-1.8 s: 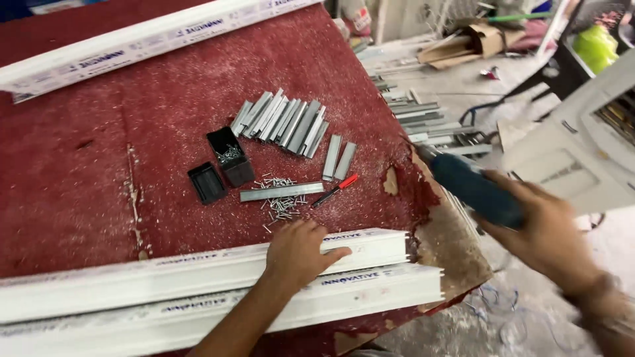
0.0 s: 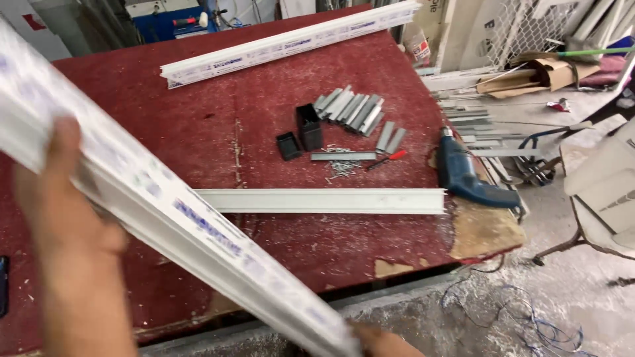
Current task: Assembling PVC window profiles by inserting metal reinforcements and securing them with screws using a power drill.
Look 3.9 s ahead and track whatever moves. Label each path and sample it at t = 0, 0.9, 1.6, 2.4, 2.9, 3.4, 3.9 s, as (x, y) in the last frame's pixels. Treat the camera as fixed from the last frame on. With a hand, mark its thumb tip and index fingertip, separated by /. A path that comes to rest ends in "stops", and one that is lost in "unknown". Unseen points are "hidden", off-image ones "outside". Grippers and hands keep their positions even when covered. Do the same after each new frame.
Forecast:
white PVC window profile: (149, 198) (292, 315) (285, 299) (307, 309) (276, 317) (295, 313) (311, 312)
short metal reinforcement channel: (385, 137) (385, 137) (385, 137) (405, 149) (401, 151) (402, 153) (512, 200)
short metal reinforcement channel: (396, 141) (396, 141) (396, 141) (396, 141) (414, 154) (431, 148) (431, 148)
short greenish metal channel: hidden hidden hidden hidden (397, 144) (404, 118) (404, 118)
left hand: (73, 129)/(55, 112) (335, 331)/(324, 284) (308, 328)/(302, 286) (378, 319)/(374, 277) (383, 307)/(358, 281) (379, 313)/(360, 283) (360, 321)/(367, 280)

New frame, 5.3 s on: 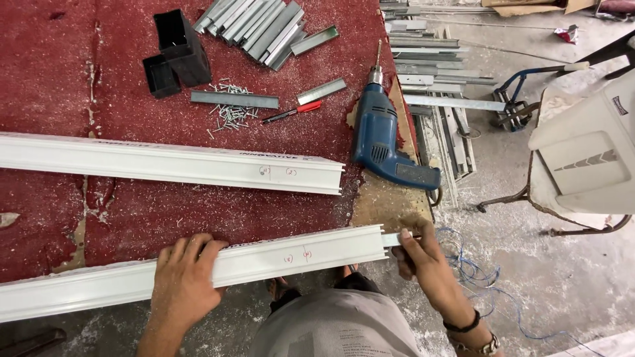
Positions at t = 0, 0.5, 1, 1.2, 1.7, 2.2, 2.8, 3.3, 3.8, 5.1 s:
white PVC window profile: (139, 281) (120, 280) (112, 281) (111, 282) (103, 284) (85, 283) (113, 278) (108, 293) (116, 287) (134, 286)
long grey metal strip: (234, 99) (234, 99) (234, 99) (234, 99) (234, 99) (255, 101) (400, 214) (363, 241) (367, 237) (357, 248)
left hand: (206, 285)/(219, 242) (209, 283)/(215, 241) (201, 284)/(214, 242) (205, 285)/(215, 239) (206, 281)/(213, 242) (197, 279)/(203, 241) (266, 285)/(243, 229) (302, 283)/(291, 238) (300, 278)/(308, 243) (292, 282)/(306, 256)
right hand: (402, 234)/(398, 227) (393, 245)/(385, 225) (386, 246)/(367, 259) (393, 232)/(371, 263) (261, 113)/(260, 97) (263, 112)/(261, 102) (439, 230)/(420, 215) (397, 252)/(383, 232) (392, 245)/(384, 229) (384, 247)/(377, 242)

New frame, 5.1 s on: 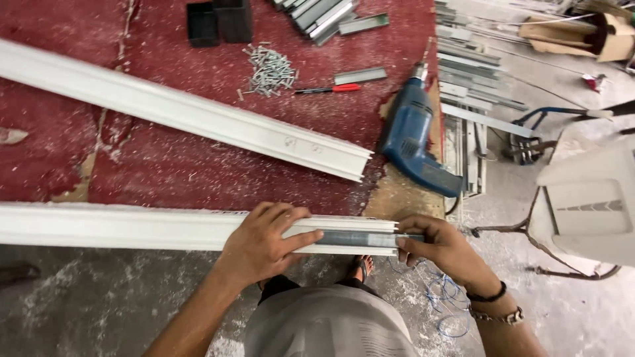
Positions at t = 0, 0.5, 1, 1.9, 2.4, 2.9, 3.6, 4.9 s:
long grey metal strip: (369, 239) (393, 239) (447, 244) (423, 241) (419, 241) (410, 239) (404, 239) (405, 240)
left hand: (301, 258)/(321, 235) (307, 259)/(318, 226) (310, 258)/(312, 217) stops
right hand: (401, 242)/(394, 236) (427, 244)/(414, 236) (479, 252)/(466, 242) (454, 247)/(439, 237) (441, 248)/(433, 235) (429, 247)/(422, 234) (415, 243)/(408, 231) (406, 241)/(404, 232)

